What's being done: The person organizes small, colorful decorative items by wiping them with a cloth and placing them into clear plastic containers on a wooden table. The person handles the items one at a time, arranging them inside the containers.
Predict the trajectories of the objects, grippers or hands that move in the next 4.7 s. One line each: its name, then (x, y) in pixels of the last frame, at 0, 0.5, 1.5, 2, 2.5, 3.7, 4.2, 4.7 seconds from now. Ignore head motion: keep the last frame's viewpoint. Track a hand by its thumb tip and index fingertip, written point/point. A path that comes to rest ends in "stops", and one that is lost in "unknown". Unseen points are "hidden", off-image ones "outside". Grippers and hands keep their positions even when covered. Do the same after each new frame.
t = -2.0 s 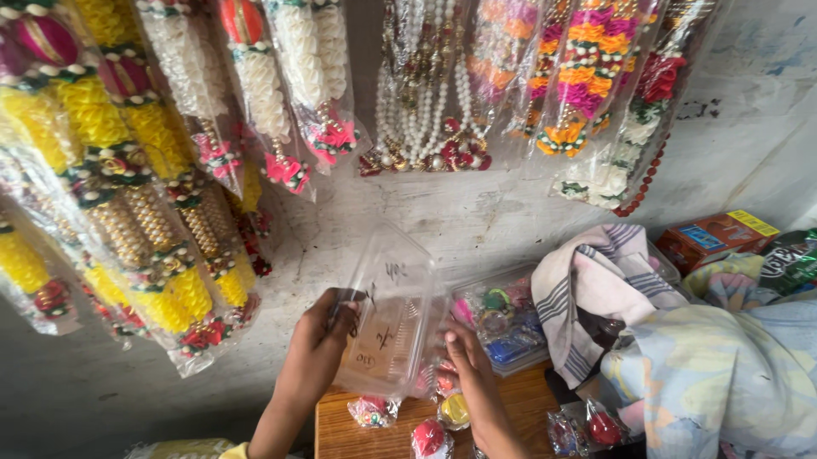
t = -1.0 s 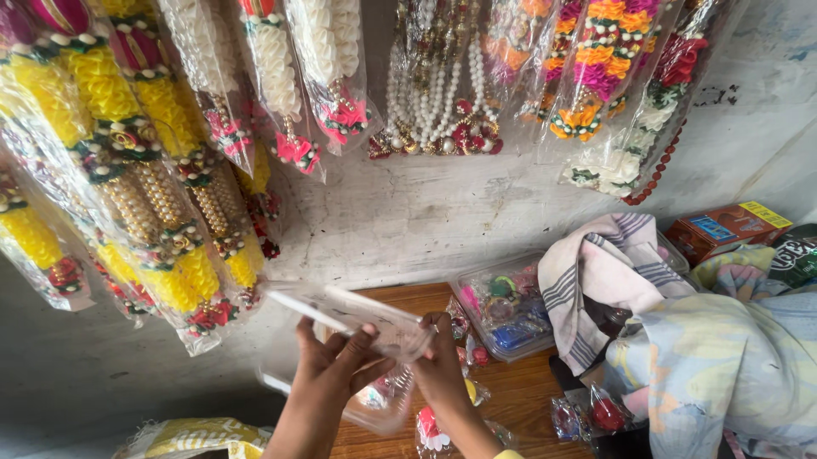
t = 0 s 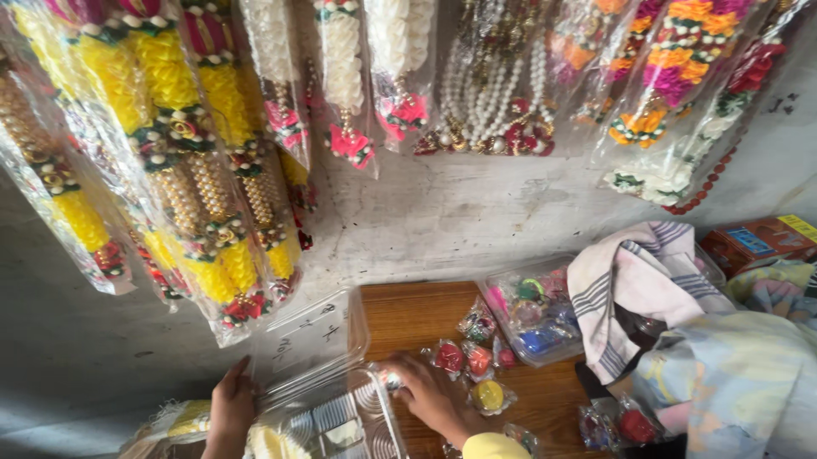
clear hinged plastic container: (322, 382) (410, 365) (425, 369) (416, 400) (423, 404) (427, 407) (421, 402) (395, 391)
wrapped pink and white ornament: (387, 379) (407, 401) (383, 441) (391, 429) (375, 400) stops
wrapped red and white ornament: (495, 428) (495, 428) (495, 428) (495, 428) (508, 435) (443, 435) (429, 430) (417, 405)
left hand: (247, 374)/(251, 355) (354, 327)/(350, 310) (367, 347)/(362, 349) (382, 382)/(368, 354) (377, 365)/(372, 350) (423, 423)/(421, 391) (401, 418)/(406, 399) (376, 405)/(382, 386)
right hand: (401, 386)/(382, 352) (403, 419)/(410, 383) (393, 427)/(400, 391) (412, 408)/(399, 388) (496, 435)/(502, 400) (464, 386)/(461, 374) (444, 418)/(437, 395) (406, 415)/(412, 383)

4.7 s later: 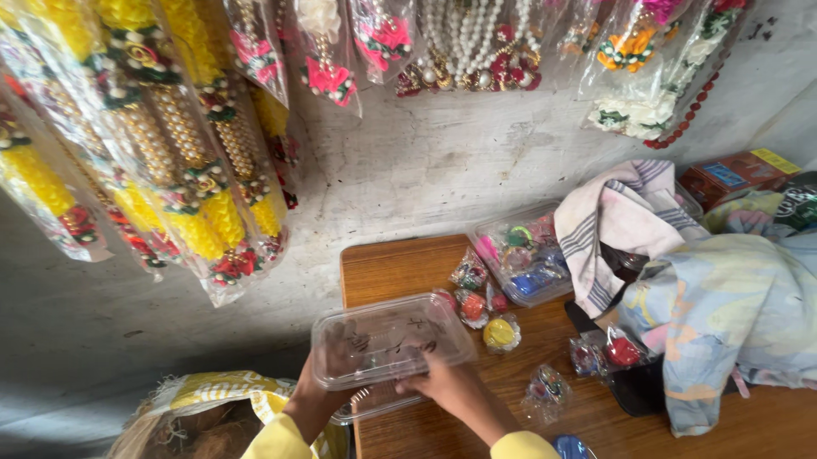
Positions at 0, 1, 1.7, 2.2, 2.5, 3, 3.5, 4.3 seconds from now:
clear hinged plastic container: (387, 354) (380, 345) (388, 347) (383, 339) (394, 324) (399, 331) (405, 333) (404, 348)
wrapped red and white ornament: (408, 357) (396, 360) (403, 348) (408, 362) (408, 362) (408, 362) (405, 383) (408, 366)
wrapped blue and white ornament: (545, 389) (545, 389) (545, 389) (531, 371) (510, 357) (428, 339) (434, 342) (416, 329)
left hand: (369, 370)/(373, 351) (330, 337)/(305, 320) (354, 349)/(331, 334) (346, 327)/(317, 314) (347, 297)/(332, 304) (355, 299)/(345, 313) (360, 302)/(348, 315) (367, 340)/(333, 338)
right hand: (400, 374)/(403, 343) (409, 355)/(396, 332) (411, 337)/(404, 323) (515, 373)/(526, 337) (497, 370)/(504, 326) (445, 340)/(422, 323) (407, 391)/(397, 363) (434, 342)/(420, 326)

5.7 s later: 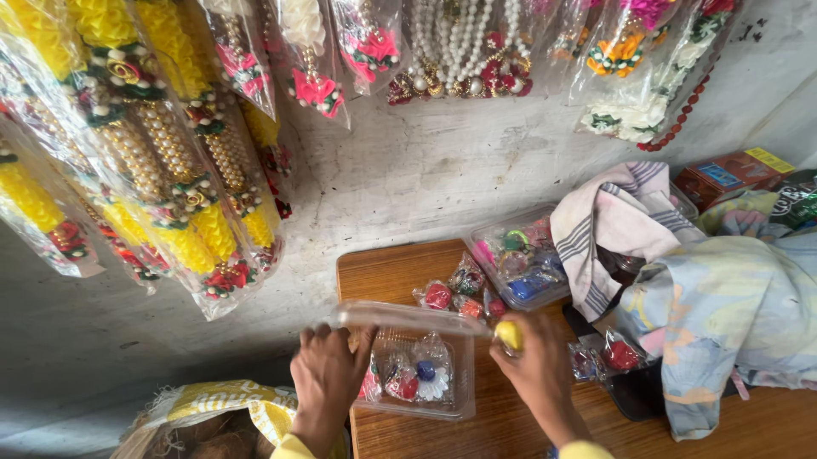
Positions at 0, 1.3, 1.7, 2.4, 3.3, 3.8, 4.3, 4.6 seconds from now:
clear hinged plastic container: (411, 357) (409, 328) (406, 318) (413, 322) (402, 310) (410, 339) (409, 340) (402, 342)
wrapped yellow ornament: (508, 335) (381, 342) stops
wrapped orange ornament: (470, 309) (475, 306) (412, 340) (421, 346) stops
small wrapped dark red ornament: (495, 307) (495, 307) (495, 307) (494, 333) (430, 325) (433, 330) (433, 330) hidden
wrapped multicolored ornament: (586, 361) (586, 361) (586, 361) (586, 361) (586, 361) (586, 359) (522, 349) (444, 332)
left hand: (373, 334)/(346, 347) (361, 330)/(348, 293) (390, 339)/(348, 291) (392, 341)/(353, 295) (401, 354)/(400, 316) (405, 358)/(412, 337) stops
right hand: (495, 351)/(503, 324) (477, 316)/(481, 293) (414, 350)/(416, 323) (480, 336)/(478, 320) (437, 346)/(428, 334) (568, 360)/(584, 328) (481, 350)/(515, 327) (437, 352)/(439, 326)

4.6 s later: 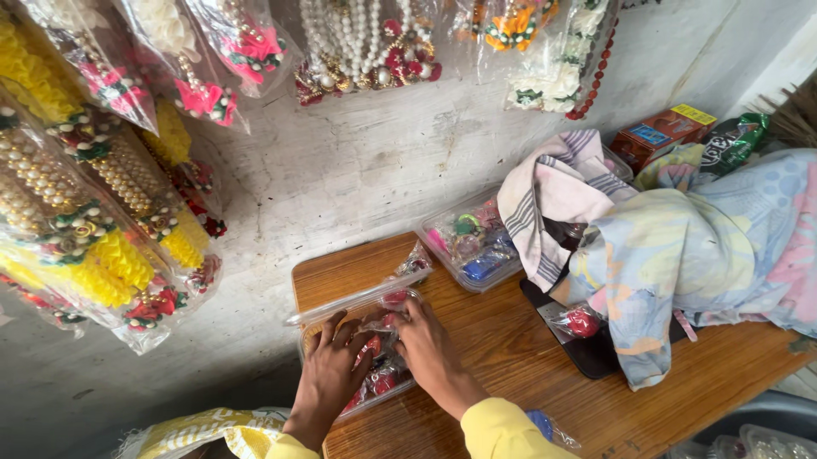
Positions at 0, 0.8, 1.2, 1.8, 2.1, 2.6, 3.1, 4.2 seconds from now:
clear hinged plastic container: (364, 338) (374, 342) (352, 317) (365, 313) (364, 305) (355, 310) (365, 307) (368, 327)
wrapped multicolored ornament: (397, 321) (413, 327) stops
wrapped red ornament: (581, 323) (578, 319) (405, 328) (367, 359) hidden hidden hidden hidden
wrapped large blue ornament: (540, 426) (540, 426) (540, 426) (540, 426) (530, 424) (385, 343) (370, 341) (376, 350)
left hand: (369, 353)/(370, 331) (365, 337)/(370, 320) (311, 308)/(324, 276) (337, 336)/(337, 304) (362, 349)/(357, 315) (363, 364)/(354, 307) (362, 338)/(362, 308) (375, 360)/(358, 306)
right hand: (402, 342)/(400, 316) (575, 334)/(568, 313) (410, 343)/(413, 308) (354, 383)/(352, 354) (501, 419)/(507, 374) (377, 370)/(396, 329) (377, 355)/(372, 325) (412, 271)/(442, 239)

